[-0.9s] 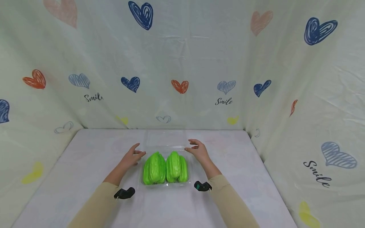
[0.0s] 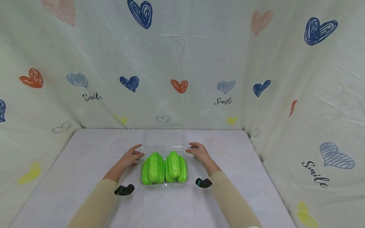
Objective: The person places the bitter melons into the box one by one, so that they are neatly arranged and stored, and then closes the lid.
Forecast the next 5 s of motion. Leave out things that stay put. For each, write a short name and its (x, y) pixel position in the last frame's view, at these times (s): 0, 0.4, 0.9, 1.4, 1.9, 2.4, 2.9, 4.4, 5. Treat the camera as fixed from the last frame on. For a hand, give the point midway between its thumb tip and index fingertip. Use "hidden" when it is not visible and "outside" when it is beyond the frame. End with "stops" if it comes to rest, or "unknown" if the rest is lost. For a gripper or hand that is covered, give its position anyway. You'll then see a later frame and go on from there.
clear plastic hinged box lid: (165, 138) (165, 138) (165, 138) (165, 137) (164, 134) (164, 132) (164, 130) (164, 131) (163, 134)
left hand: (139, 150) (139, 150) (139, 150) (139, 150) (139, 150) (139, 150) (139, 148) (137, 138) (134, 140)
right hand: (186, 148) (185, 148) (184, 148) (185, 148) (185, 147) (185, 147) (184, 145) (185, 136) (186, 136)

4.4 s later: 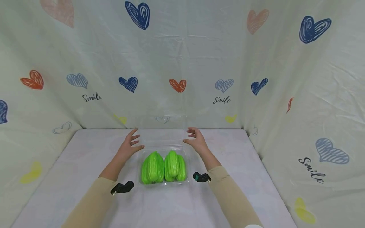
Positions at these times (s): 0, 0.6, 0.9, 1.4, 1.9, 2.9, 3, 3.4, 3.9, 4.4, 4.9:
clear plastic hinged box lid: (163, 130) (163, 133) (163, 136) (162, 140) (163, 146) (163, 156) (163, 156) (163, 159) (163, 161) stops
left hand: (136, 138) (134, 139) (134, 141) (133, 150) (133, 157) (131, 168) (132, 169) (132, 170) (132, 174) (132, 176) (132, 179)
right hand: (184, 134) (185, 134) (186, 136) (186, 144) (186, 152) (188, 161) (188, 162) (189, 167) (190, 170) (190, 173) (190, 174)

